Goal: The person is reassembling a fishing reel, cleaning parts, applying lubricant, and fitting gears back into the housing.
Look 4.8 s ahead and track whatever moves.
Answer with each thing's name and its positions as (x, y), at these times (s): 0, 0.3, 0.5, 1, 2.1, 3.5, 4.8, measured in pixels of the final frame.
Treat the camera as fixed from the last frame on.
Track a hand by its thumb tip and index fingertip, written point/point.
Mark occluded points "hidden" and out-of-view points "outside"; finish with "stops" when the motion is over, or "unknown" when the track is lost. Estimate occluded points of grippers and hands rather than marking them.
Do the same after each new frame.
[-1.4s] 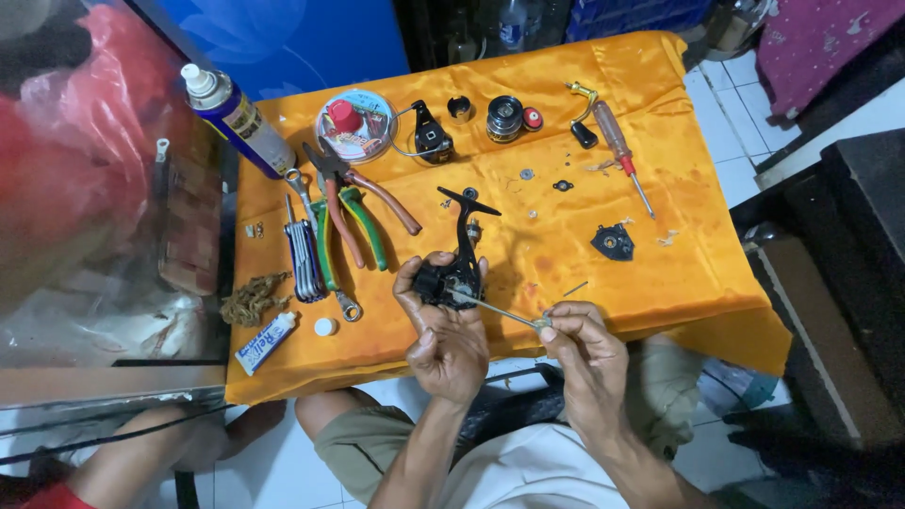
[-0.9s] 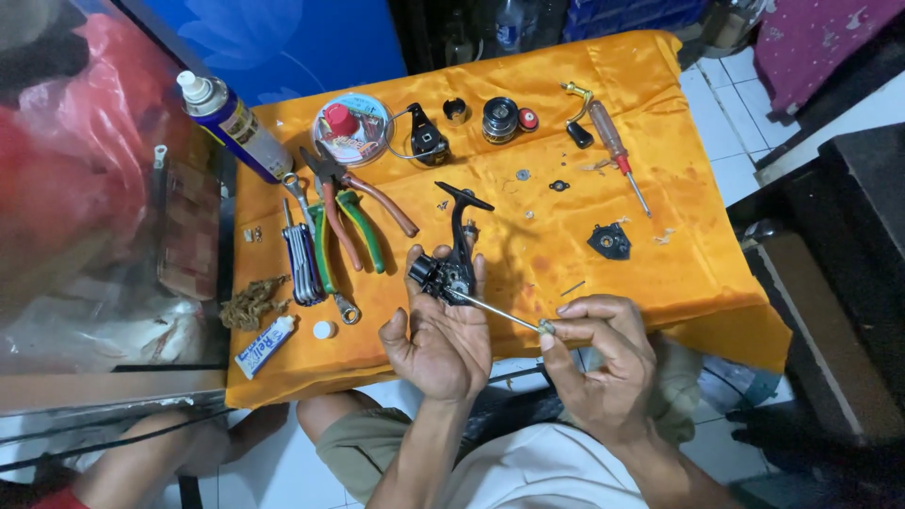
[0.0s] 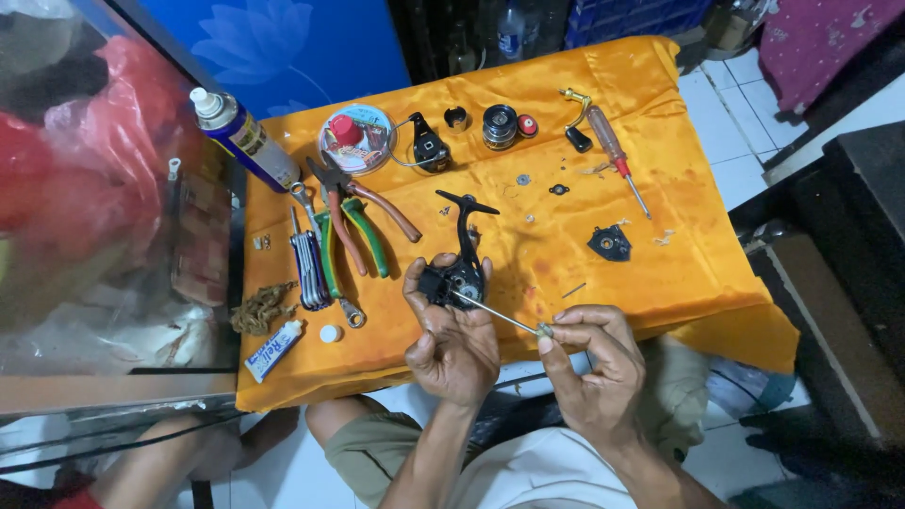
black fishing reel body: (457, 276) (466, 277) (472, 280) (486, 279) (492, 282) stops
thin metal reel shaft with slider block: (502, 315) (492, 308) (485, 303) (467, 288) (466, 285) (466, 276) (478, 275)
left hand: (430, 334)/(420, 269) (447, 344)/(431, 271) (453, 343)/(429, 271) (458, 338)/(437, 252) (448, 319)/(448, 250) (448, 310)/(456, 245) (462, 306)/(479, 251)
right hand: (548, 338)/(548, 335) (532, 331)/(527, 331) (526, 327)/(523, 325) (509, 319)/(516, 314) (503, 323)/(513, 310) (499, 319)/(491, 299) (495, 325)/(520, 315)

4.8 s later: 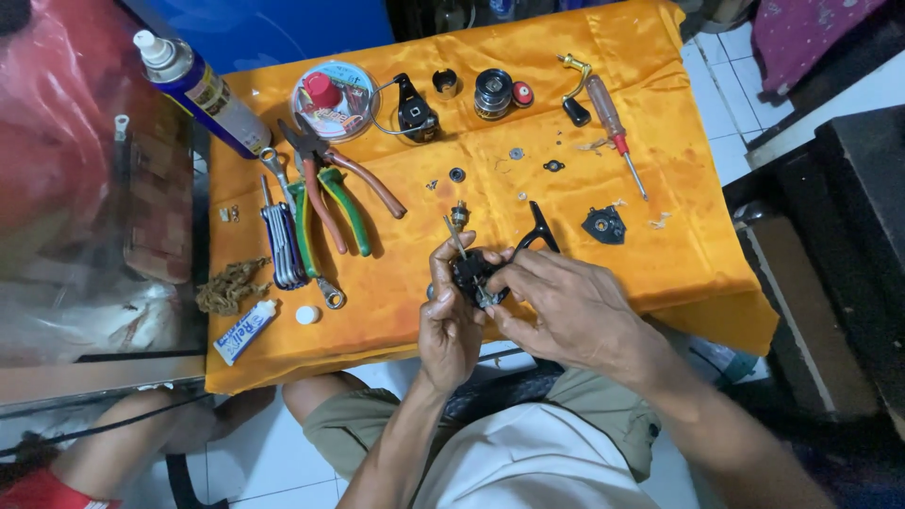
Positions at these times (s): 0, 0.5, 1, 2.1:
left hand: (448, 291)/(467, 231) (440, 285)/(458, 229) (441, 262)/(459, 251) (447, 260)/(466, 241)
right hand: (483, 312)/(510, 302) (499, 316)/(484, 293) (492, 317)/(480, 286) (492, 306)/(497, 283)

